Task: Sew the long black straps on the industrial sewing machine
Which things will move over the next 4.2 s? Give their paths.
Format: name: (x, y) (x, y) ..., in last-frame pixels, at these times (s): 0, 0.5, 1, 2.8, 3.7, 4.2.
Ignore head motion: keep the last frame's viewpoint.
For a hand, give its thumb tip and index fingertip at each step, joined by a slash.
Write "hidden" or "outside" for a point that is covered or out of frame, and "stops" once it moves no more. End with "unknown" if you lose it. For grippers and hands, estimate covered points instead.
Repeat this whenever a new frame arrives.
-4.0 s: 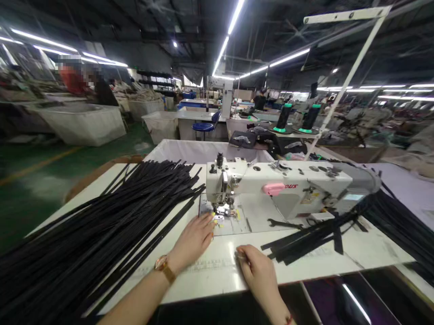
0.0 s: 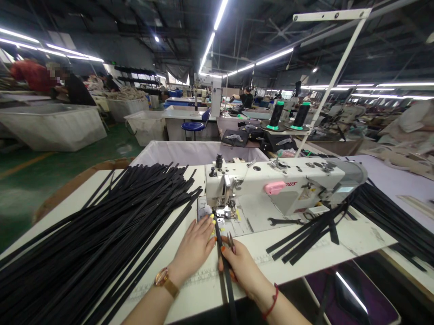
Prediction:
long black strap: (223, 255) (223, 256) (223, 257) hidden hidden (224, 268)
long black strap: hidden hidden hidden (195, 179) (199, 205) (199, 212)
left hand: (214, 237)/(217, 223) (213, 238)/(217, 224) (213, 238)/(217, 224) (198, 196)/(200, 198) (192, 207)/(192, 210) (190, 218)/(193, 221)

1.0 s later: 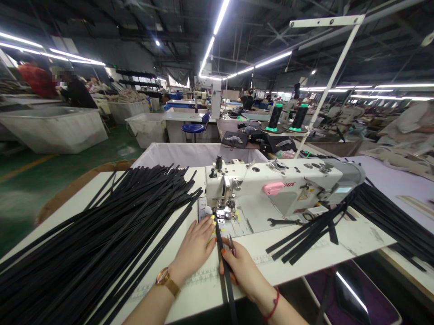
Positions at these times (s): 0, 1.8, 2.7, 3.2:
long black strap: (223, 257) hidden hidden (224, 268)
long black strap: hidden (196, 180) (199, 206) (199, 213)
left hand: (213, 238)/(217, 224) (198, 196)/(200, 198) (192, 208)/(192, 210) (190, 218)/(194, 221)

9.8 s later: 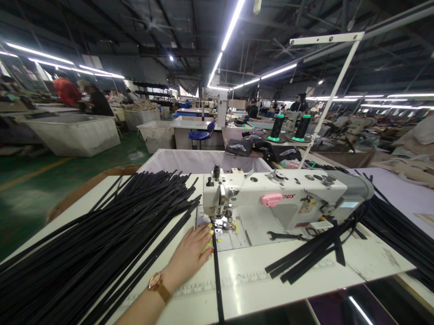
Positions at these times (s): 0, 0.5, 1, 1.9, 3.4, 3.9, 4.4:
long black strap: (217, 271) (217, 271) (217, 271) (214, 240) (209, 220) (208, 220) (209, 226)
left hand: (211, 247)/(215, 233) (211, 247)/(215, 233) (210, 247)/(214, 233) (210, 247)/(214, 233) (208, 223)/(206, 221) (207, 221)/(207, 220) (204, 233)/(207, 235)

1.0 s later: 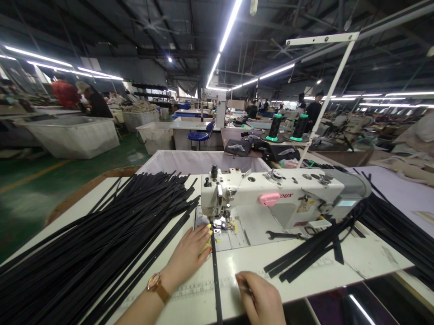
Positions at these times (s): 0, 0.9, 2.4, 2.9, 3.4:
long black strap: (216, 271) (213, 240) (208, 220) (207, 220) (207, 226)
left hand: (209, 247)/(213, 233) (209, 247)/(213, 233) (207, 223)/(205, 221) (206, 221)/(205, 220) (203, 233)/(206, 235)

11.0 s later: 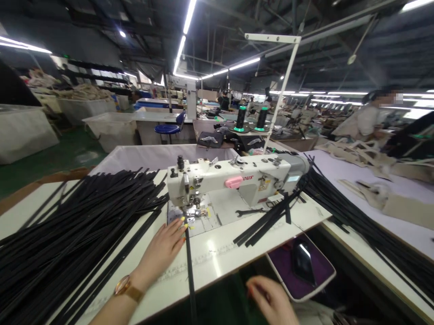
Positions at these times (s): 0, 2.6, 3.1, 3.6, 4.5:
small metal thread snips: hidden hidden (196, 248) (195, 239) hidden
left hand: (184, 239)/(188, 226) (182, 235)/(187, 223) (176, 231)/(181, 221) (181, 234)/(186, 221) (181, 233)/(187, 221)

